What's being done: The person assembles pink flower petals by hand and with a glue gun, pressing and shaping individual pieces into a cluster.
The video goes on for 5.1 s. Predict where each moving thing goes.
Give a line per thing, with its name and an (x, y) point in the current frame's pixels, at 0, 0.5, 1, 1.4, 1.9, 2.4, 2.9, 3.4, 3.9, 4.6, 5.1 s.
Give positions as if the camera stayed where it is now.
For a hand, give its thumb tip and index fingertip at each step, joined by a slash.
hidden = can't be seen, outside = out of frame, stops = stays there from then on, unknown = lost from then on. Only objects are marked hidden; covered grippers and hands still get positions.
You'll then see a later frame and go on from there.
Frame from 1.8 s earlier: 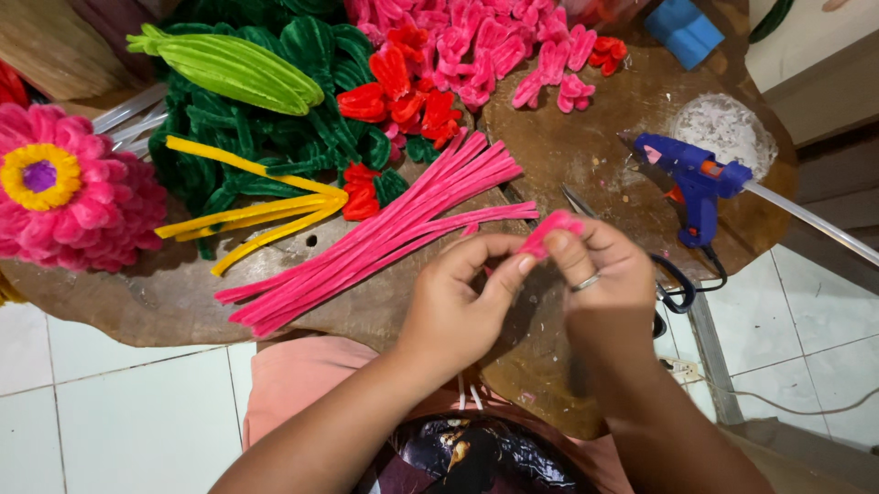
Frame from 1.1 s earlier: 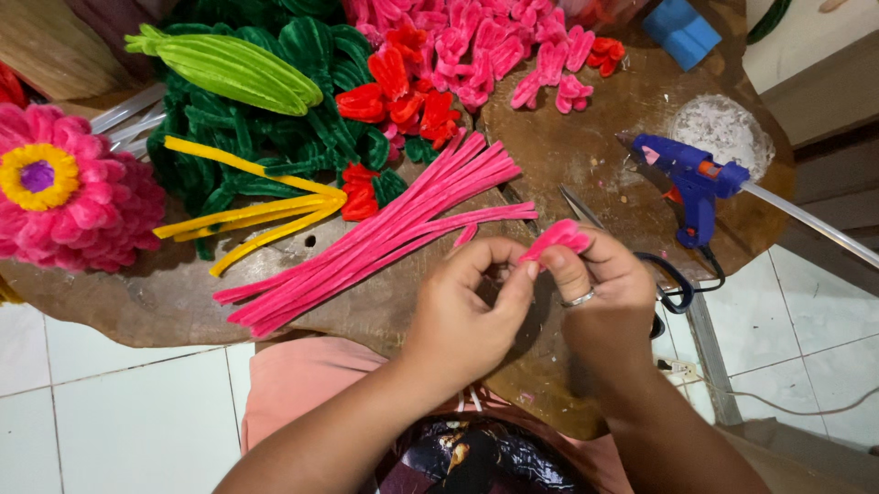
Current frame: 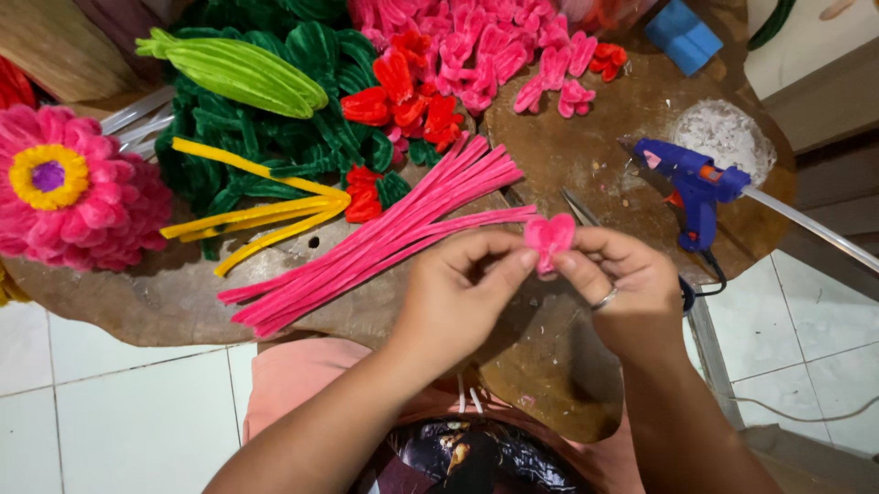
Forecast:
blue hot glue gun: (694, 176) (694, 176) (694, 176) (694, 176) (694, 176) (694, 176) (694, 176) (726, 180) (728, 285) (697, 284) (688, 287)
pink heart-shaped double petal: (549, 239) (551, 241) (535, 252) (530, 242) (456, 212) (446, 254) hidden hidden hidden hidden hidden
pink pipe-cleaner petal: (467, 235) (467, 235) (467, 235) (467, 235) (467, 235) (467, 235) (471, 229) (475, 223) (514, 230) (522, 230) (525, 228)
left hand: (538, 262)/(536, 251) (538, 254)/(538, 245) (547, 258)/(539, 260) (532, 237)/(528, 250) (463, 209)/(469, 202) (431, 252)/(430, 211) (480, 242)/(475, 236) (469, 225)/(468, 214) (507, 233)/(509, 231) (510, 231)/(519, 222) (516, 230)/(523, 219)
right hand: (557, 253)/(555, 238) (547, 263)/(547, 253) (542, 276)/(533, 273) (530, 278)/(532, 270) (618, 275)/(612, 252) (615, 262)/(614, 258) (730, 248)/(728, 242) (719, 224)/(745, 202) (702, 326)/(743, 273) (678, 320)/(705, 283) (675, 322)/(694, 285)

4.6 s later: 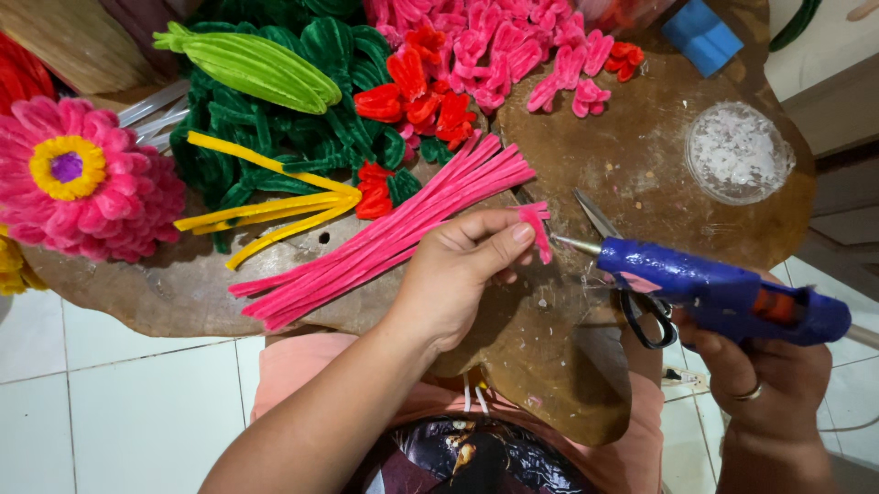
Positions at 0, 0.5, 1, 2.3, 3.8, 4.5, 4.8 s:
blue hot glue gun: (717, 291) (708, 294) (697, 303) (706, 171) stops
pink pipe-cleaner petal: (537, 232) (541, 229) (532, 220) (479, 222) (527, 256) (534, 255) (537, 252)
pink pipe-cleaner petal: (501, 262) (501, 262) (501, 262) (501, 262) (549, 253) (553, 248) (554, 247)
left hand: (525, 233)/(534, 224) (530, 231)/(537, 220) (521, 225)/(524, 206) (472, 218)/(472, 208) (523, 251)/(522, 248) (535, 247)/(532, 243) (536, 247)/(535, 242)
right hand: (693, 327)/(722, 290) (690, 329)/(711, 291) (681, 331)/(708, 281) (554, 252)/(557, 233) (555, 251)/(554, 238) (553, 254)/(559, 238) (552, 254)/(564, 241)

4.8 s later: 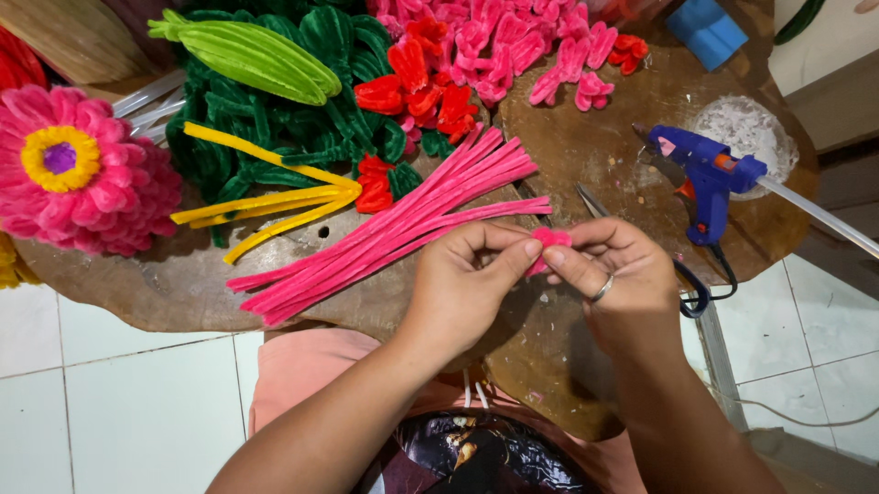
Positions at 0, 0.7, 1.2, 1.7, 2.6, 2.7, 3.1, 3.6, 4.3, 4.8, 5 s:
pink pipe-cleaner petal: (540, 248) (559, 238) (559, 234) (568, 241) (585, 247) (585, 245) (578, 238) (574, 247) (538, 256) (523, 238) (534, 247)
pink pipe-cleaner petal: (558, 243) (576, 230) (576, 230) (589, 246) (607, 254) (607, 251) (599, 244) (594, 249) (558, 258) (539, 252) (550, 247)
left hand: (538, 243)/(537, 238) (540, 258)/(538, 239) (546, 257)/(547, 252) (544, 260)/(548, 253) (561, 275)/(570, 279) (559, 273)/(568, 277) (553, 267)/(563, 267) (536, 261)/(533, 224) (550, 260)/(545, 261) (527, 242)/(529, 242) (540, 255)/(535, 253)
right hand: (554, 250)/(566, 238) (568, 235)/(582, 232) (567, 239)/(582, 235) (556, 256)/(556, 256) (577, 264)/(570, 282) (581, 263)/(574, 281) (566, 258)/(560, 262) (558, 263)/(558, 263) (552, 280)/(551, 266) (572, 279)/(562, 240) (545, 273)/(587, 196)

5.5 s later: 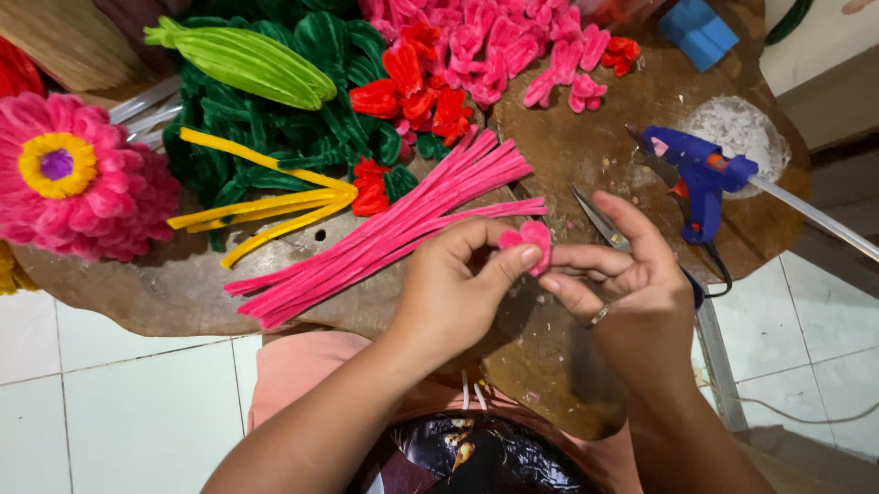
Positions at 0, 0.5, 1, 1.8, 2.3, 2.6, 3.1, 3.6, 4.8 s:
blue hot glue gun: (702, 166) (702, 166) (702, 166) (700, 172) (802, 188) (772, 230) (644, 276) (638, 287) (575, 322)
pink pipe-cleaner petal: (521, 243) (526, 242) (499, 216) (393, 350) stops
pink pipe-cleaner petal: (538, 246) (546, 240) (510, 222) (451, 272) stops
left hand: (536, 252)/(529, 251) (541, 252)/(540, 255) (493, 236)/(494, 229) (429, 265)/(432, 245) (432, 258)/(431, 250) (412, 268)/(410, 258) (382, 268)/(381, 235) (402, 268)/(414, 253) (444, 346)/(438, 339)
right hand: (548, 281)/(596, 199) (539, 276)/(588, 198) (577, 257)/(592, 253) (681, 212)/(725, 188) (798, 248)/(777, 253) (753, 273)/(763, 290) (633, 295)/(665, 291) (636, 309)/(666, 291) (581, 358)/(607, 311)

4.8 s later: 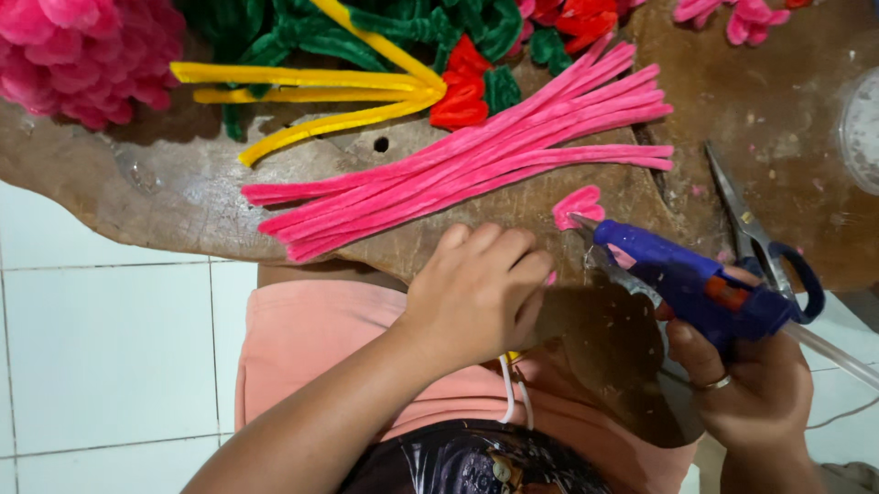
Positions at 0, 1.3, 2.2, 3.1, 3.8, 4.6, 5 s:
blue hot glue gun: (694, 285) (704, 290) (696, 296) (694, 286) (718, 288) (752, 300) (832, 240)
pink heart-shaped double petal: (578, 207) (578, 207) (578, 207) (581, 206) (593, 201) stops
left hand: (537, 287)/(533, 277) (542, 283)/(532, 285) (541, 281)/(530, 286) (528, 246)/(550, 209) (564, 213)/(569, 198) (572, 224)/(570, 199) (566, 231)/(563, 205)
right hand: (680, 327)/(722, 279) (684, 324)/(722, 278) (677, 329)/(722, 284) (679, 323)/(702, 285) (698, 326)/(740, 282) (728, 334)/(776, 296) unknown

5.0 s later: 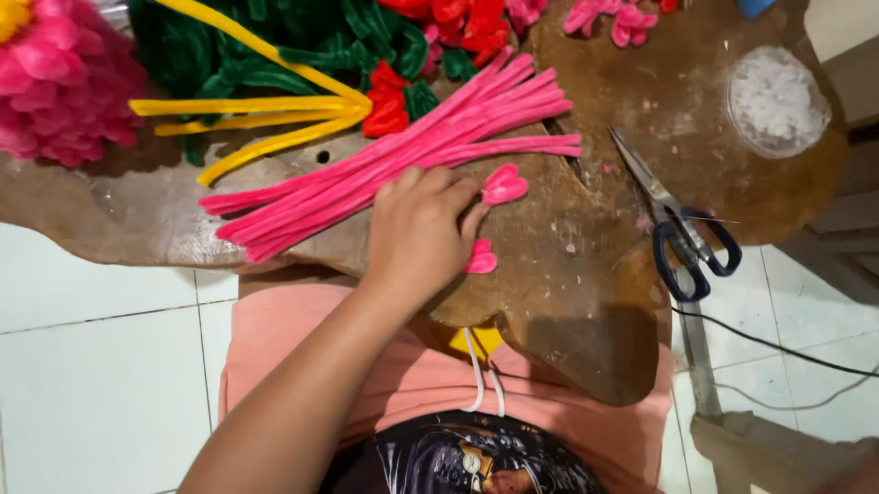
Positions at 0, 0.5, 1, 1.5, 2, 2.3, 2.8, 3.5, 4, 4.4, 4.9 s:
blue hot glue gun: (719, 190) (787, 127) (791, 123) (787, 121) (799, 126) stops
pink heart-shaped double petal: (503, 185) (494, 189) (504, 191) (504, 190) (500, 188) (501, 191) (506, 190) (520, 191) stops
pink pipe-cleaner petal: (481, 251) (481, 251) (481, 251) (481, 251) (481, 251) (481, 251) (481, 251) (481, 256) (536, 245) (544, 238) (554, 223)
pink pipe-cleaner petal: (481, 263) (481, 263) (481, 263) (481, 263) (481, 263) (481, 263) (481, 263) (483, 265) (544, 254) (552, 246) (557, 233)
left hand: (486, 211)/(480, 190) (476, 196)/(479, 172) (473, 198)/(480, 186) (472, 200)/(481, 183) (471, 202)/(479, 187) (462, 194)/(474, 179) (246, 215)/(227, 222) (455, 270)/(450, 265) (453, 269)/(448, 267) (518, 283)/(511, 257) (543, 255)/(541, 236)

